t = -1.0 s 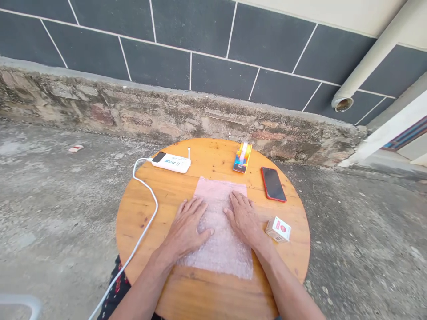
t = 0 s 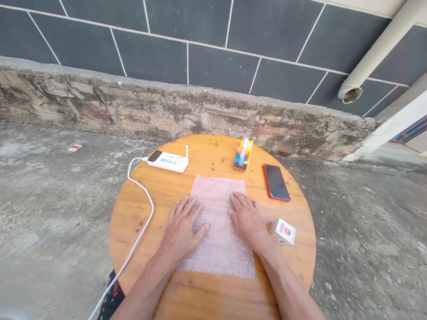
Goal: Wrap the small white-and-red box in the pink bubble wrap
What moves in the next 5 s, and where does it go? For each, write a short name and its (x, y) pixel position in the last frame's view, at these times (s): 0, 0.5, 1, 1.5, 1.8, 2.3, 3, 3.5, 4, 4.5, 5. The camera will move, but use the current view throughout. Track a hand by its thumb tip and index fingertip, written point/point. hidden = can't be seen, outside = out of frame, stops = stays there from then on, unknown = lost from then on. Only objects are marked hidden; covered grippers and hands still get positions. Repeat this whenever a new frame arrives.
small white-and-red box: (283, 232) (283, 232) (283, 232) (281, 231) (280, 232) (218, 225) (217, 226) (216, 225) (214, 226) (219, 227) (217, 224)
left hand: (204, 224)/(203, 206) (205, 223)/(203, 206) (204, 223)/(204, 206) (198, 218)/(202, 205) stops
right hand: (234, 208)/(232, 196) (226, 223)/(224, 203) (234, 211)/(229, 201) (278, 238)/(281, 215) (283, 238)/(285, 220) (224, 236)/(215, 215) (223, 237)/(218, 215) (223, 237)/(219, 214) (222, 242)/(219, 213) (224, 240)/(220, 212) (225, 237)/(222, 212)

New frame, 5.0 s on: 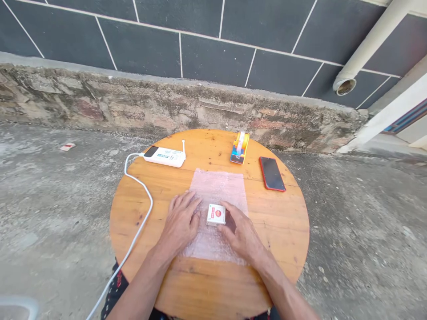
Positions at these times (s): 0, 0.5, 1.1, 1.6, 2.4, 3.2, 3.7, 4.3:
pink bubble wrap sheet: (217, 214) (217, 214) (217, 214) (217, 214) (217, 217) (216, 225) (217, 223) (225, 218)
right hand: (223, 227)/(220, 203) (224, 225)/(220, 202) (223, 225)/(221, 201) (223, 268)/(215, 250) (237, 248)/(231, 242) (225, 232)/(225, 207) (228, 235)/(227, 207) (229, 234)/(226, 209)

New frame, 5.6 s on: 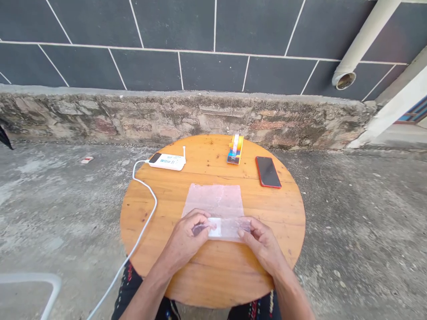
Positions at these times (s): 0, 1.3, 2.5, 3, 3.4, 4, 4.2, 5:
left hand: (208, 226)/(211, 230) (203, 225)/(207, 228) (191, 234)/(185, 225) (194, 230)/(194, 235) (199, 228)/(198, 235) (206, 232)/(208, 226) (204, 234)/(207, 227) (208, 234)/(215, 240)
right hand: (240, 229)/(235, 222) (219, 238)/(210, 233) (219, 236)/(208, 230) (219, 237)/(209, 233) (218, 238)/(207, 232) (217, 238)/(206, 234) (217, 238)/(207, 234) (221, 238)/(211, 227)

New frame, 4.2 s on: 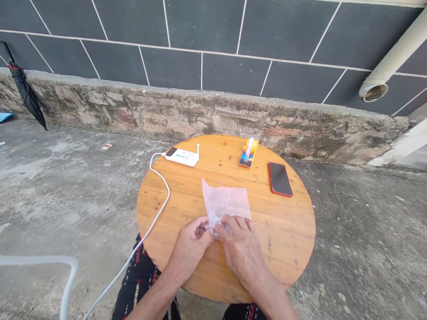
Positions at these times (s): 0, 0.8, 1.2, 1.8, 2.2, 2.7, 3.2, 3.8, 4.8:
left hand: (214, 230)/(217, 224) (217, 230)/(223, 238) (217, 229)/(222, 235) (215, 230)/(218, 237) (215, 230)/(216, 240) (216, 229)/(218, 238) (219, 231)/(219, 240) (216, 230)/(226, 238) (214, 231)/(222, 237)
right hand: (225, 236)/(215, 231) (229, 236)/(221, 225) (231, 238)/(223, 223) (248, 237)/(248, 232) (239, 231)/(241, 232) (234, 231)/(238, 235) (229, 222)/(231, 233) (225, 218)/(228, 228) (228, 234)/(218, 234)

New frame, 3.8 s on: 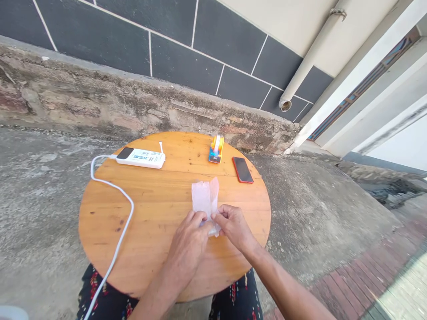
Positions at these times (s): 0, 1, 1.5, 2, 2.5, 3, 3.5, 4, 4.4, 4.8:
left hand: (205, 228)/(215, 232) (204, 229)/(213, 232) (208, 227)/(208, 223) (206, 224)/(208, 219) (205, 227)/(210, 219) (204, 227)/(210, 214) (204, 228)/(213, 219) (205, 228)/(216, 215) (205, 227)/(216, 219) (205, 227)/(215, 220)
right hand: (212, 214)/(215, 222) (217, 227)/(208, 230) (215, 225)/(208, 228) (216, 227)/(210, 227) (219, 232)/(212, 233) (225, 209)/(215, 203) (221, 209)/(218, 216) (212, 206)/(211, 215) (212, 209)/(208, 214) (227, 215)/(217, 213)

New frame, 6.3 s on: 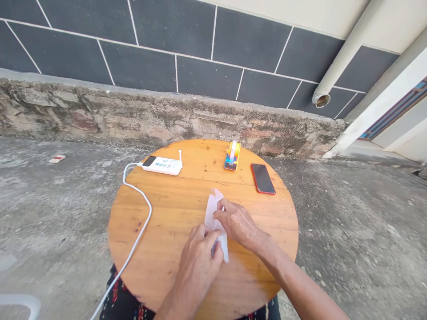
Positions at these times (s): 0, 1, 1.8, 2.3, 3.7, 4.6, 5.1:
right hand: (223, 218)/(218, 223) (222, 216)/(213, 218) (216, 202)/(210, 205) (208, 199)/(203, 204) (222, 221)/(215, 227) (230, 222)/(219, 226) (224, 262)/(216, 241)

